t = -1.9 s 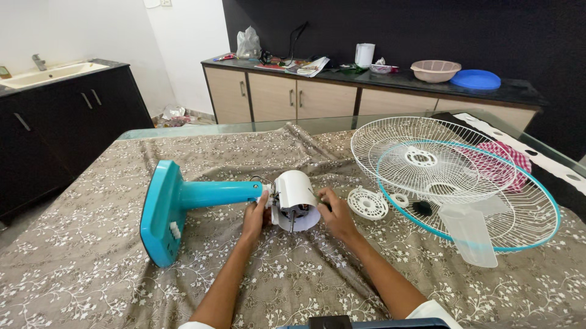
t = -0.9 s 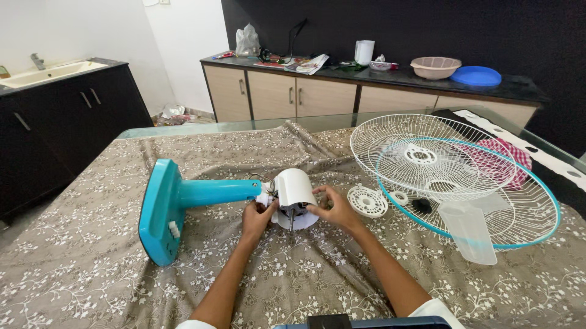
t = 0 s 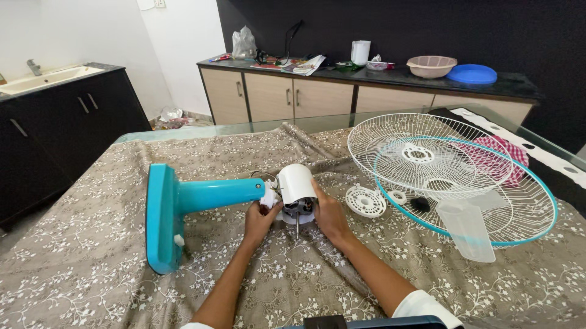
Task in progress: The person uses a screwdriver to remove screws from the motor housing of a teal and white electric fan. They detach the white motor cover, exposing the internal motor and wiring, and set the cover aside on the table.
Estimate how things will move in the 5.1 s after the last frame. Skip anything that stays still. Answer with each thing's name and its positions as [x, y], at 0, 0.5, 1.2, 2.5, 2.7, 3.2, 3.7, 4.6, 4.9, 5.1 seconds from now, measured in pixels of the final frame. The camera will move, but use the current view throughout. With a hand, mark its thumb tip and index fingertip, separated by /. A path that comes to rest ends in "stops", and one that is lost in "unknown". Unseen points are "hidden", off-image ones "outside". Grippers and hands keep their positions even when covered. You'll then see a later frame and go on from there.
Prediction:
teal and white electric fan body: [236, 191] [239, 196] [226, 193] [223, 195] [221, 196] [222, 196] [223, 198] [225, 196] [231, 191] [241, 185]
left hand: [281, 205]/[273, 207] [285, 209]/[280, 204] [252, 191]/[265, 204] [244, 192]/[260, 206] [243, 190]/[258, 206] [246, 192]/[258, 210] [266, 204]/[265, 202] [266, 211]/[265, 214] [270, 202]/[269, 201] [278, 202]/[278, 193]
right hand: [315, 202]/[314, 177] [319, 204]/[315, 177] [307, 214]/[309, 190] [303, 215]/[305, 188] [291, 225]/[303, 188] [298, 224]/[304, 185] [305, 215]/[301, 184] [306, 207]/[302, 184] [313, 200]/[310, 180] [323, 192]/[322, 175]

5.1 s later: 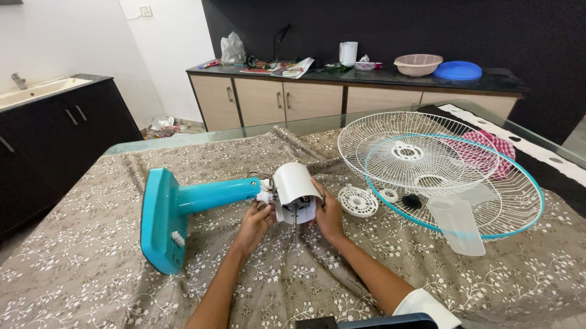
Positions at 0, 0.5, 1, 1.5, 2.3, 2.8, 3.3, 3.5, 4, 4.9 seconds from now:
teal and white electric fan body: [232, 191] [240, 191] [240, 192] [240, 192] [241, 193] [241, 193] [241, 193] [240, 194] [238, 203] [239, 200]
left hand: [270, 206]/[270, 197] [260, 202]/[270, 206] [249, 205]/[252, 199] [252, 203]/[260, 201] [260, 203]/[256, 201] [257, 203]/[251, 206] [259, 199]/[253, 196] [251, 194]/[252, 193] [249, 200]/[246, 202] [246, 205]/[254, 207]
right hand: [314, 194]/[312, 177] [319, 205]/[319, 185] [319, 201]/[316, 187] [319, 203]/[316, 190] [318, 205]/[314, 192] [315, 196]/[321, 188] [337, 214]/[333, 209] [333, 214]/[333, 211] [323, 221]/[326, 207] [310, 216]/[319, 180]

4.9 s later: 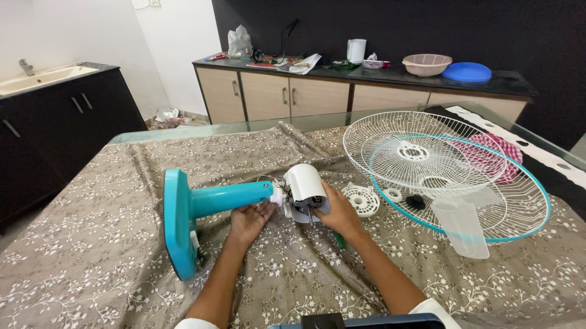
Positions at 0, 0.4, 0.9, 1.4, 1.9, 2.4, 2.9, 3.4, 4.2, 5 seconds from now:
left hand: [250, 200]/[257, 203] [261, 202]/[264, 198] [261, 208]/[267, 203] [255, 200]/[263, 200] [262, 206]/[261, 199] [255, 202]/[264, 202] [253, 200]/[261, 198] [267, 204]/[263, 200] stops
right hand: [313, 213]/[323, 178] [306, 222]/[318, 180] [306, 223]/[316, 179] [299, 230]/[317, 181] [299, 231]/[317, 181] [300, 231]/[316, 182] [292, 239]/[291, 196] [291, 235]/[292, 196] stops

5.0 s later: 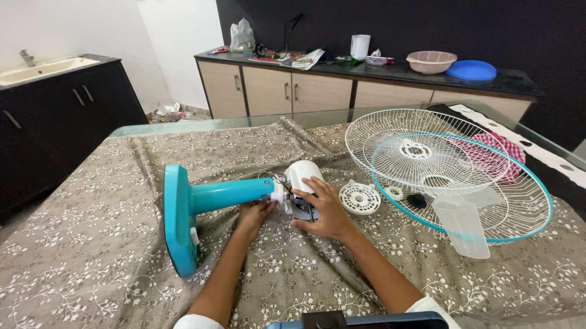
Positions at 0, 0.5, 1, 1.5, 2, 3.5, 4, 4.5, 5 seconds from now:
left hand: [266, 200]/[263, 193] [256, 197]/[267, 194] [257, 196]/[263, 195] [264, 197]/[265, 192] [265, 200]/[265, 192] [244, 206]/[239, 198] [232, 188]/[232, 185] [235, 187]/[228, 188] [238, 187]/[240, 173]
right hand: [291, 226]/[293, 192] [293, 225]/[294, 192] [292, 223]/[294, 191] [294, 221]/[295, 191] [294, 221]/[295, 191] [264, 225]/[267, 208] [253, 200]/[254, 197] stops

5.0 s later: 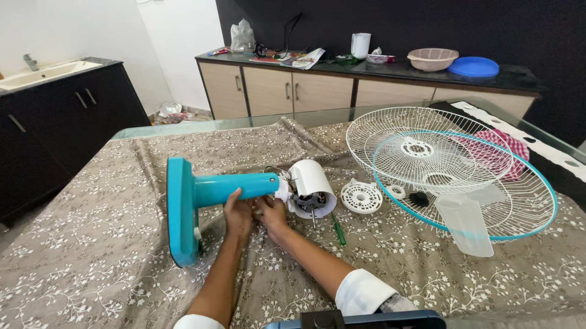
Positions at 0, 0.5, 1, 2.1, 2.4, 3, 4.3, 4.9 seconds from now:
left hand: [238, 188]/[240, 173] [237, 184]/[238, 179] [228, 179]/[232, 184] [224, 178]/[229, 184] stops
right hand: [257, 198]/[256, 197] [258, 201]/[259, 196] [265, 199]/[260, 196] [267, 200]/[260, 200] [266, 205]/[258, 200] [269, 202]/[259, 200] [265, 205]/[260, 202] [265, 205]/[258, 202]

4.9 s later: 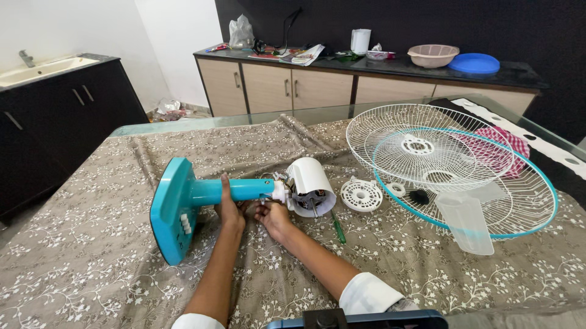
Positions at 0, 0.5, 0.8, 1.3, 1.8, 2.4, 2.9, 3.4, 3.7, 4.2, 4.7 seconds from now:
left hand: [224, 176]/[227, 183] [224, 176]/[228, 184] [223, 176]/[228, 184] [224, 176]/[227, 183] [224, 176]/[227, 183] [223, 177]/[229, 185] [223, 177]/[228, 185] [222, 177]/[231, 184] [221, 177]/[230, 183] [221, 178]/[231, 182] [243, 180]/[254, 187]

